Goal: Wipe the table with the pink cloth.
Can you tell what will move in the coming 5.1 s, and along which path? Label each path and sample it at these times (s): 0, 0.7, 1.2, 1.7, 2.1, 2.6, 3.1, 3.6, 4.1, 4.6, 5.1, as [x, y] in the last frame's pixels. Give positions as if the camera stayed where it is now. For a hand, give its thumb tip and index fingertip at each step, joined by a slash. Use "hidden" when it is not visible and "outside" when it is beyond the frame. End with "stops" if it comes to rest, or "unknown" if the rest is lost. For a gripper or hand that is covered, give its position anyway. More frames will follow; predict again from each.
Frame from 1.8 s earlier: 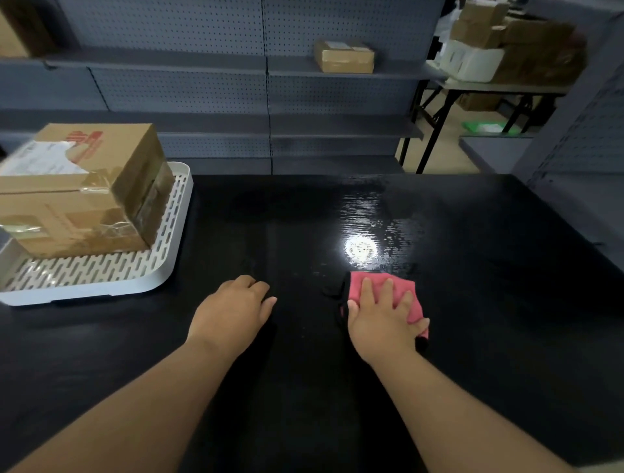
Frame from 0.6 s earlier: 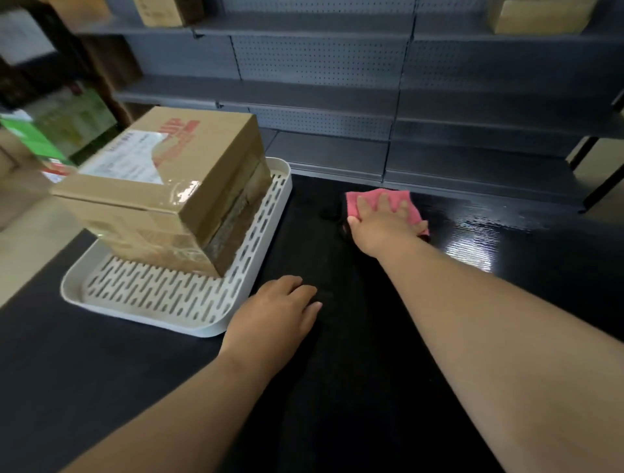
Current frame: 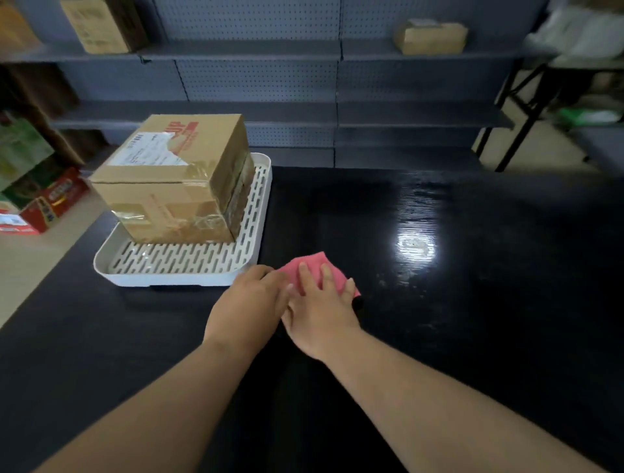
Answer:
pink cloth: [317, 281] [300, 375] [419, 362] [496, 273] [494, 194] [366, 198] [423, 213] [335, 295] [313, 361] [469, 337] [334, 366]
left hand: [288, 281]/[286, 274] [292, 320]/[291, 300] [350, 317]/[344, 297] [410, 260]/[401, 247] [391, 222]/[383, 212] [326, 214]/[317, 210] [317, 218]/[310, 215] [284, 260]/[279, 257] [283, 293]/[280, 285] [277, 289]/[273, 281] [284, 284]/[278, 272]
right hand: [280, 303]/[280, 272] [244, 404]/[253, 358] [385, 365]/[393, 324] [463, 264]/[472, 243] [468, 189]/[475, 178] [345, 203]/[346, 185] [399, 217]/[399, 203] [319, 316]/[314, 292] [288, 403]/[288, 373] [428, 325]/[445, 298] [357, 319]/[354, 287]

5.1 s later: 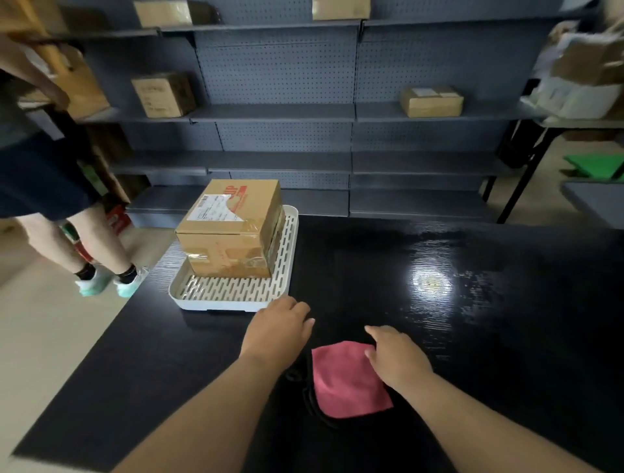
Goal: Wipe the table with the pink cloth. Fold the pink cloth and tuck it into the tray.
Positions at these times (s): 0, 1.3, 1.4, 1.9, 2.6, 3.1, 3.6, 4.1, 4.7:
pink cloth: [348, 379] [298, 344] [297, 378] [295, 378] [298, 375] [300, 369] [246, 302] [223, 275] [221, 289]
left hand: [313, 312]/[307, 303] [267, 341]/[279, 332] [261, 377]/[276, 366] [274, 361]/[268, 354] [278, 391]/[293, 351] [275, 370]/[284, 357] [224, 303]/[228, 293] [182, 304]/[194, 286] [204, 289]/[220, 283]
right hand: [366, 342]/[364, 317] [317, 358]/[311, 354] [321, 394]/[315, 381] [315, 371]/[317, 369] [305, 404]/[301, 357] [313, 373]/[300, 350] [260, 299]/[248, 280] [243, 300]/[233, 281] [230, 287]/[234, 282]

